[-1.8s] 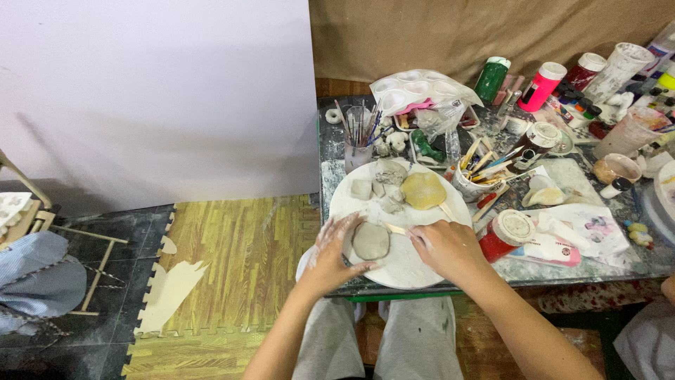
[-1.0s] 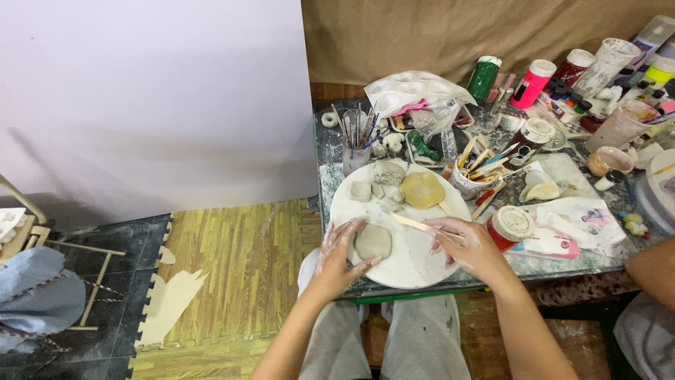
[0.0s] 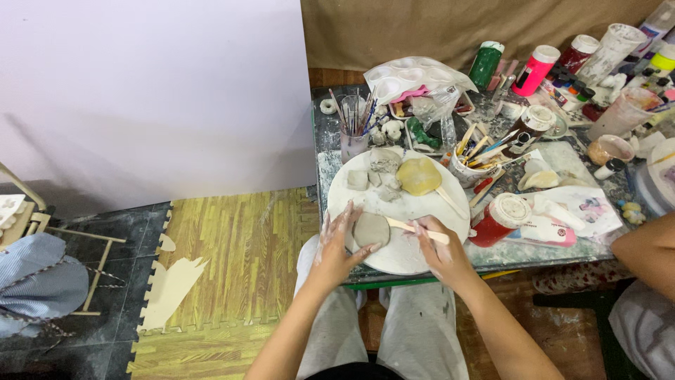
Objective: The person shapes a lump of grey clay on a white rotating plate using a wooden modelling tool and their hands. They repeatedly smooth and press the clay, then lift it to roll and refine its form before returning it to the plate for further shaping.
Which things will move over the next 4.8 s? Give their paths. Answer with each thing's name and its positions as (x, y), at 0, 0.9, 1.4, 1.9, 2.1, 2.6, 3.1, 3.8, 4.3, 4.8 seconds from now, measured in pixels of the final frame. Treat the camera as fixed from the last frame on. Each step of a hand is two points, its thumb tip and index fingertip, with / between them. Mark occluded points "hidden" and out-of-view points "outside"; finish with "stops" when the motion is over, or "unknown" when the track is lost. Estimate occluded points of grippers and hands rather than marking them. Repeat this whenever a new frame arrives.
wooden modelling tool: (418, 230) (408, 263) (411, 269) (435, 258) (436, 260) (432, 252) (443, 245) (431, 269) (406, 275) (405, 281)
flat round piece of grey clay: (371, 230) (392, 238) stops
left hand: (376, 249)/(348, 200) (389, 274)/(348, 228) (400, 274)/(364, 238) (333, 259)/(322, 229) (330, 254)/(328, 225) (370, 261)/(356, 222) (370, 272)/(358, 235) (370, 254)/(358, 228) (361, 241)/(334, 238) (358, 238)/(332, 230)
right hand: (420, 233)/(413, 229) (406, 262)/(411, 263) (409, 263)/(412, 266) (437, 253)/(428, 253) (439, 253)/(429, 254) (433, 247)/(425, 244) (436, 244)/(431, 232) (418, 268)/(416, 261) (392, 274)/(402, 269) (388, 279)/(396, 272)

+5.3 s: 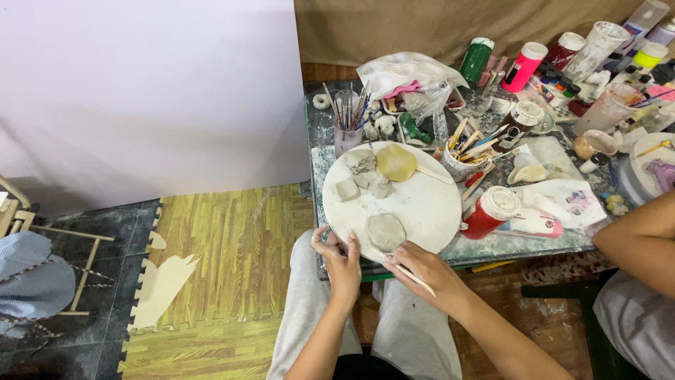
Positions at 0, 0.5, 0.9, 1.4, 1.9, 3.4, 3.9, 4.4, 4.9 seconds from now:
wooden modelling tool: (403, 270) (401, 267) (402, 275) (424, 238) (418, 234) (421, 272) (450, 254) (451, 246) (452, 243)
flat round piece of grey clay: (386, 232) (386, 232) (386, 232) (386, 232) (383, 232) (412, 229) stops
left hand: (353, 234)/(327, 227) (355, 236)/(329, 228) (353, 235)/(328, 225) (380, 251)/(357, 214) (374, 247)/(359, 216) (363, 232)/(348, 222) (382, 249)/(378, 241) (394, 251)/(389, 246) (398, 253)/(389, 245)
right hand: (389, 270)/(393, 260) (390, 266)/(394, 259) (383, 268)/(388, 266) (402, 261)/(408, 224) (386, 254)/(411, 233) (397, 262)/(418, 268) (408, 242)/(446, 247) (425, 229)/(444, 235) (427, 222)/(446, 228)

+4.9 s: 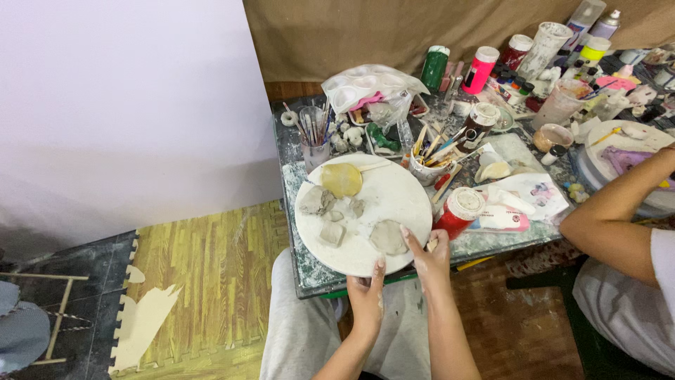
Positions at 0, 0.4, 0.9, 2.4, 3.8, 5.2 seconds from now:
wooden modelling tool: (432, 245) (434, 240) (430, 242) (429, 245) (413, 256) (421, 238)
flat round piece of grey clay: (389, 237) (389, 237) (389, 237) (389, 237) (389, 237) (377, 245)
left hand: (381, 261)/(372, 254) (385, 259)/(373, 249) (384, 256)/(374, 248) (385, 256)/(371, 245) (352, 245)/(323, 235) (376, 272)/(377, 239)
right hand: (406, 226)/(426, 231) (421, 218)/(426, 229) (401, 234)/(426, 232) (400, 235)/(426, 235) (391, 252)/(407, 257) (402, 234)/(410, 233)

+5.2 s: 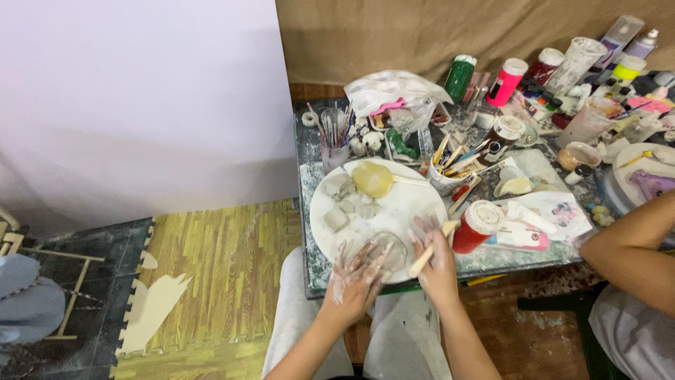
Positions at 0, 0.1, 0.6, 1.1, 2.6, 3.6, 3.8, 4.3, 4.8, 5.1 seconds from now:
wooden modelling tool: (432, 249) (432, 260) (423, 280) (446, 248) (432, 241) (428, 278) (436, 279) (413, 303) (425, 278) (435, 283)
flat round piece of grey clay: (387, 252) (389, 252) (384, 253) (375, 253) (372, 255) (381, 255) (382, 255) (388, 255) stops
left hand: (384, 280)/(388, 246) (389, 282)/(387, 246) (381, 276)/(365, 237) (367, 262)/(353, 229) (388, 281)/(360, 233) (393, 283)/(363, 234) (391, 285)/(363, 235) (392, 282)/(367, 239) (394, 286)/(367, 238) (390, 274)/(368, 235)
right hand: (414, 243)/(422, 243) (418, 251)/(426, 257) (405, 263)/(410, 278) (431, 246)/(430, 241) (434, 235)/(424, 242) (426, 266)/(415, 271) (438, 273)/(426, 274) (412, 293)/(407, 301) (423, 268)/(412, 268) (436, 274)/(425, 277)

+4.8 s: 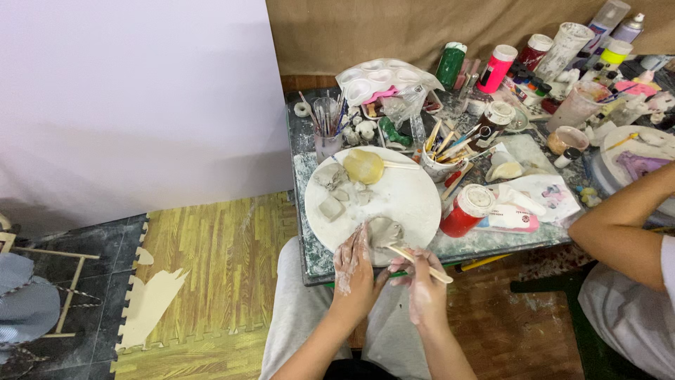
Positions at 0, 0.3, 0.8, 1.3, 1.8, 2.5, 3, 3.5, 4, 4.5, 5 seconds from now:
wooden modelling tool: (420, 264) (430, 268) (423, 258) (422, 248) (409, 242) (415, 254) (404, 258) (398, 249) (408, 236) (421, 241) (421, 247)
flat round piece of grey clay: (384, 232) (384, 235) (383, 234) (380, 235) (368, 235) (368, 234) (372, 234) (369, 230) (375, 218) (379, 212) (375, 216)
left hand: (390, 273)/(362, 227) (386, 261)/(364, 224) (383, 255)/(372, 221) (377, 256)/(369, 219) (363, 256)/(362, 217) (362, 254)/(361, 217) (377, 262)/(363, 217) (374, 252)/(359, 212) (363, 238)/(365, 205) (365, 225)/(365, 224) (382, 246)/(366, 219)
right hand: (418, 255)/(407, 255) (431, 259)/(420, 263) (414, 248)/(409, 249) (412, 238)/(406, 245) (397, 233)/(393, 239) (425, 260)/(416, 248) (405, 257)/(397, 258) (397, 243)/(391, 249) (411, 233)/(395, 231) (436, 245)/(420, 239) (444, 247)/(420, 244)

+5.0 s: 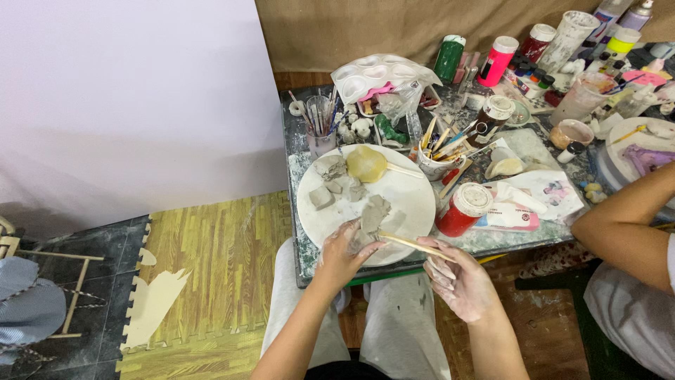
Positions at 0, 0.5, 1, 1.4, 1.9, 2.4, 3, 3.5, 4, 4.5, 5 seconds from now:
wooden modelling tool: (418, 247) (416, 242) (448, 215) (451, 215) (425, 222) (419, 217) stops
flat round piece of grey clay: (373, 215) (382, 224) (358, 213) (353, 216) (351, 219) (382, 233) (363, 243) (365, 239) (387, 244) stops
left hand: (381, 246)/(364, 218) (371, 238)/(370, 230) (344, 218)/(349, 213) (335, 216)/(344, 216) (339, 220)/(345, 216) (365, 238)/(366, 229) (336, 221)/(365, 201) (343, 224)/(356, 192) (376, 233)/(378, 209) (368, 230)/(382, 222) (365, 229)/(382, 213)
right hand: (444, 246)/(419, 243) (439, 234)/(427, 244) (470, 220)/(455, 214) (466, 229)/(461, 216) (420, 251)/(427, 221) (374, 267)/(397, 206) (374, 303)/(359, 266) (371, 286)/(357, 246) (400, 246)/(402, 221) (394, 243)/(397, 215) (393, 232)/(395, 214)

